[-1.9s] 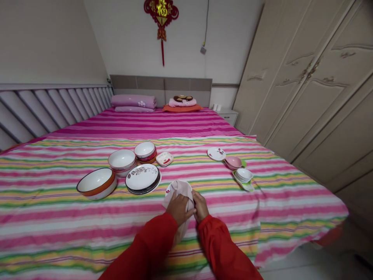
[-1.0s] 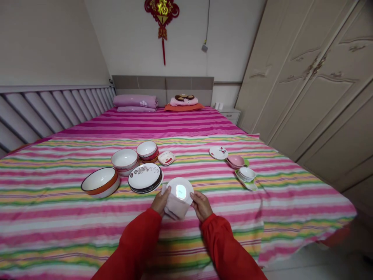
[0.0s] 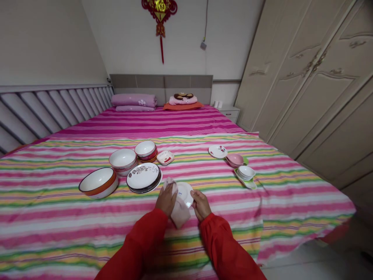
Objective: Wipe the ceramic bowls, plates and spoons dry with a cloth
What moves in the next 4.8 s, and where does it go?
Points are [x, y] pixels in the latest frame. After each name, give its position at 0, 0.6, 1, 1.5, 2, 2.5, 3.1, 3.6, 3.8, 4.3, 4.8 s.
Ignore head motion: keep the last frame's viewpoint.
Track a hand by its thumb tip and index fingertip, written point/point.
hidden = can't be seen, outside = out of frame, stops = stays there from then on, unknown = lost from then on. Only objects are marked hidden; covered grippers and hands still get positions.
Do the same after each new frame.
pale pink wiping cloth: [178, 210] [179, 213] [185, 197] [181, 206] [182, 211] [176, 213] [181, 213] [180, 200] [185, 210] [179, 207] [184, 213]
left hand: [176, 191]/[176, 183] [182, 225]/[183, 212] [195, 204]/[196, 192] [179, 188]/[181, 180] [186, 206]/[187, 195] [178, 206]/[179, 196] [183, 191]/[181, 184] [187, 206]/[189, 193] [187, 193]/[188, 183] [180, 212]/[184, 201] [182, 193]/[183, 184]

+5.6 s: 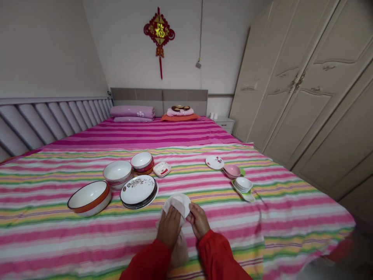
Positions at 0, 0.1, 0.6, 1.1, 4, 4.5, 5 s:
pale pink wiping cloth: [179, 235] [178, 235] [168, 229] [170, 221] [165, 228] [164, 233] [166, 236]
small round white plate with flower print: [178, 208] [177, 204] [173, 204] [176, 205] [214, 162] stops
cream square dish with red-scarf bear: [162, 168] [162, 168] [162, 168] [162, 168] [162, 168] [162, 169] [167, 183]
left hand: [176, 223]/[181, 208] [172, 219]/[178, 204] [162, 199]/[163, 199] [167, 200]/[169, 193] [161, 223]/[161, 207] [160, 223]/[162, 208] [158, 224]/[161, 211]
right hand: [190, 204]/[187, 203] [190, 204]/[187, 202] [188, 205]/[186, 201] [187, 205]/[186, 210] [192, 164]/[192, 166] [163, 171]/[165, 171] [169, 185]/[170, 187]

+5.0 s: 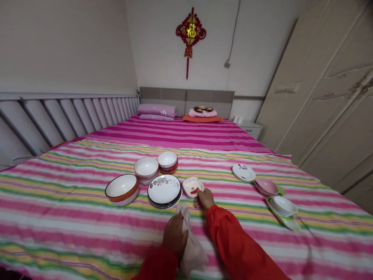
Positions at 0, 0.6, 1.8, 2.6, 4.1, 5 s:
pale pink wiping cloth: [191, 244] [190, 246] [193, 232] [193, 238] [202, 241] [212, 243]
cream square dish with red-scarf bear: [193, 187] [206, 206] [202, 217] [202, 217] [207, 216] [213, 219]
left hand: [182, 229]/[186, 215] [183, 226]/[185, 214] [206, 239]/[200, 215] [196, 226]/[200, 215] [196, 214]/[198, 211] [201, 228]/[199, 211]
right hand: [194, 189]/[195, 192] [209, 212]/[210, 208] [209, 216]/[204, 205] [210, 215]/[205, 205] [212, 222]/[210, 210] [216, 214]/[209, 212]

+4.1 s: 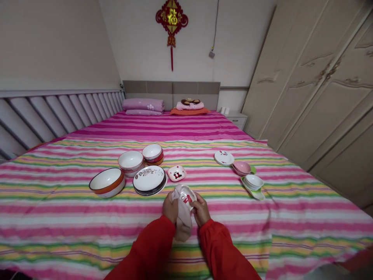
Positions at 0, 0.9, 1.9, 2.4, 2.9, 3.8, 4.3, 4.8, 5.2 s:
pale pink wiping cloth: [182, 218] [191, 218] [188, 212] [179, 213] [180, 212] [180, 209] [187, 203] [188, 208] [185, 210]
left hand: [178, 196]/[180, 194] [182, 208]/[180, 194] [182, 205]/[180, 193] [177, 198]/[184, 191] unknown
right hand: [190, 201]/[190, 192] [193, 194]/[189, 194] [191, 196]/[189, 193] stops

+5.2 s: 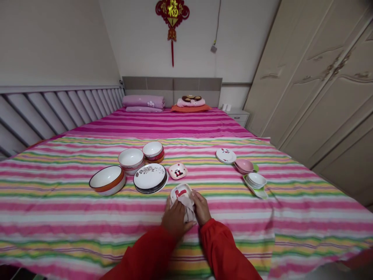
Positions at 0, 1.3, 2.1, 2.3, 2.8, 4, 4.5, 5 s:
pale pink wiping cloth: [186, 208] hidden [185, 195] [183, 195] [178, 196] [177, 203] [184, 208] [183, 211]
cream square dish with red-scarf bear: [182, 195] [186, 193] [190, 194] [189, 192] [186, 202] [187, 198] [191, 196] [190, 197]

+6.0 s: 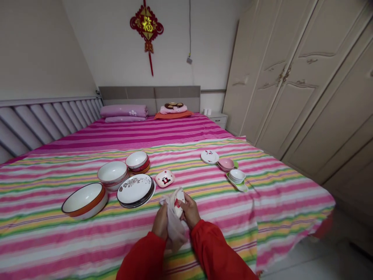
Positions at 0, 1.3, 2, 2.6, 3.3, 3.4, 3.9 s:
pale pink wiping cloth: [175, 224] [164, 229] [163, 218] [165, 212] [165, 213] [165, 213] [164, 216]
cream square dish with red-scarf bear: [180, 205] [170, 202] [173, 200] [205, 155] stops
left hand: [172, 199]/[178, 199] [165, 203]/[163, 201] [161, 205]/[162, 203] [162, 206]/[163, 207] [162, 207]/[164, 209] [162, 207]/[165, 209] [161, 207]/[164, 205]
right hand: [178, 199]/[177, 192] [178, 200]/[177, 197] [182, 198]/[182, 202] [208, 159]/[210, 158] [202, 156]/[202, 158] [194, 159]/[195, 162] [174, 184]/[174, 185]

